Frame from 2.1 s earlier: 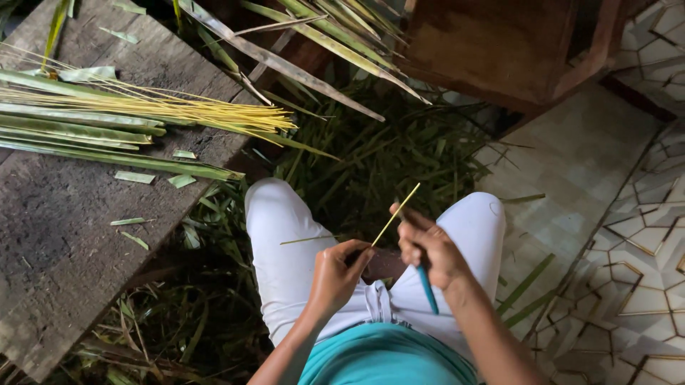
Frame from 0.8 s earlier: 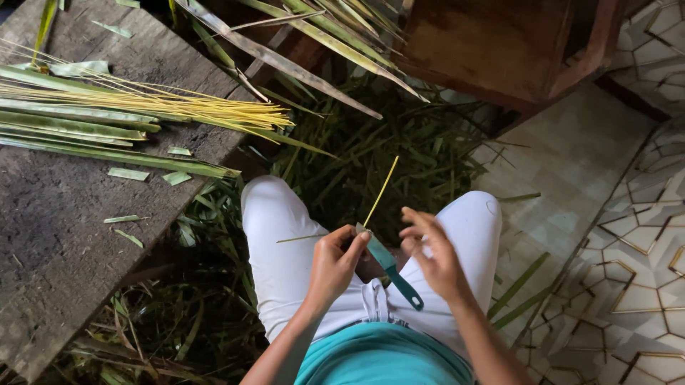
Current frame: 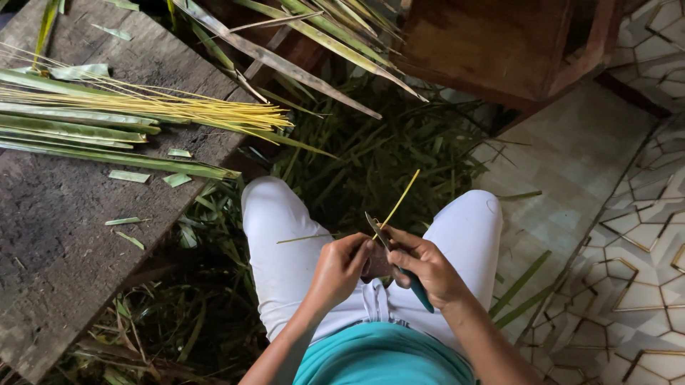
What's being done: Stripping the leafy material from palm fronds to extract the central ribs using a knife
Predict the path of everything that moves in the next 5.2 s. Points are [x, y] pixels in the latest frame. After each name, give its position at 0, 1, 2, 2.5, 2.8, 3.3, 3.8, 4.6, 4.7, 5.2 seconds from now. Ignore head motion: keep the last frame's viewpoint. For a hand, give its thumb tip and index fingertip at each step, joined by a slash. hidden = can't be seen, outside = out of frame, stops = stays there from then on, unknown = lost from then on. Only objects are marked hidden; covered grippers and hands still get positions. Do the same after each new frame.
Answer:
teal-handled knife: [399, 264] [400, 265] [400, 263] [433, 243] [395, 267] [453, 218] [401, 262] [395, 274] [400, 273] [431, 254]
thin yellow palm rib: [372, 240] [372, 242] [368, 242] [355, 248] [370, 238] [351, 256] [358, 253] [361, 244] [362, 246] [346, 245]
left hand: [369, 245]/[375, 255] [368, 253]/[373, 249] [362, 257]/[370, 249] [353, 258]/[356, 249] [361, 258]/[371, 241] [347, 269]/[354, 258] [353, 263]/[361, 257] [361, 254]/[367, 244] [361, 254]/[368, 246] [343, 257]/[350, 246]
right hand: [391, 254]/[381, 225] [390, 256]/[378, 232] [393, 249]/[380, 226] [420, 219]/[408, 194] [385, 261]/[371, 230] [444, 203]/[434, 179] [394, 248]/[377, 226] [382, 261]/[371, 236] [389, 252]/[379, 240] [411, 226]/[410, 231]

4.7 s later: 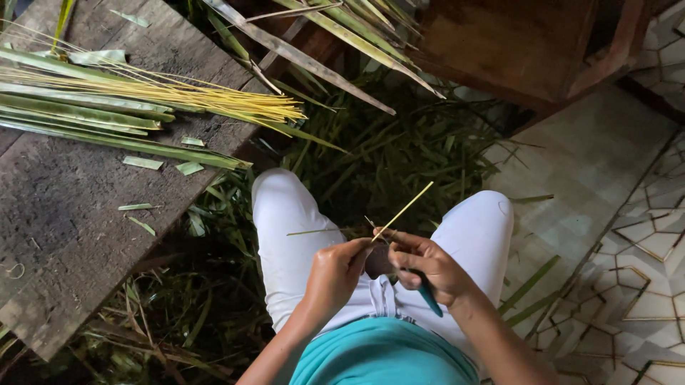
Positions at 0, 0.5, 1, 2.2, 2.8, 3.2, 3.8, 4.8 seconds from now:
teal-handled knife: [408, 271] [440, 253] [446, 236] [424, 246] [412, 244] [410, 248] [407, 250] [399, 265]
thin yellow palm rib: [370, 242] [355, 241] [366, 247] [228, 136] hidden hidden hidden hidden
long green palm leaflet: [126, 142] [126, 142] [126, 142] [126, 142] [126, 142] [126, 142] [47, 148] outside
left hand: [370, 250]/[376, 242] [351, 252]/[358, 242] [364, 255]/[370, 250] [292, 156]/[297, 152] [238, 115]/[240, 100] [230, 174]/[227, 173] [229, 171]/[227, 172] [292, 242]/[301, 234]
right hand: [397, 249]/[388, 237] [421, 224]/[420, 228] [434, 209]/[439, 212] [420, 229]/[412, 209] [406, 229]/[401, 209] [404, 235]/[399, 213] [400, 238]/[394, 215] [392, 250]/[380, 232]

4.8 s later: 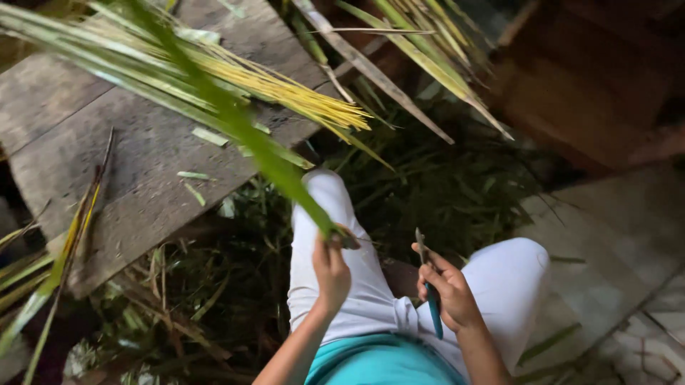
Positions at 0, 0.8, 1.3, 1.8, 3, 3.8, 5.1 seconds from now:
long green palm leaflet: [219, 107] [575, 161] [591, 168] [536, 159] [523, 163] [482, 214] [468, 207]
left hand: [334, 237]/[345, 231] [418, 269]/[426, 263] [416, 268]/[416, 284] [410, 274]/[410, 286] [411, 275]/[414, 249] [403, 281]/[407, 229] [404, 263]/[414, 236]
right hand: [425, 268]/[415, 247] [418, 282]/[414, 258] [431, 283]/[434, 292] [427, 276]/[426, 252] [436, 262]/[438, 231] [432, 253]/[439, 227] [420, 255]/[430, 226]

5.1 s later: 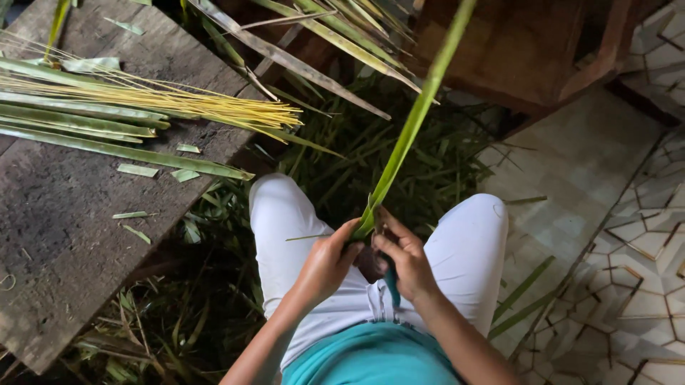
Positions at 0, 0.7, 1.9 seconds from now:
teal-handled knife: [384, 257] [386, 255] [418, 228]
long green palm leaflet: [385, 184] [379, 204] [365, 234]
left hand: [360, 249]/[364, 220] [368, 251]/[370, 214] [327, 276]/[339, 268]
right hand: [376, 237]/[380, 206] [379, 241]/[379, 207] [415, 214]/[417, 180]

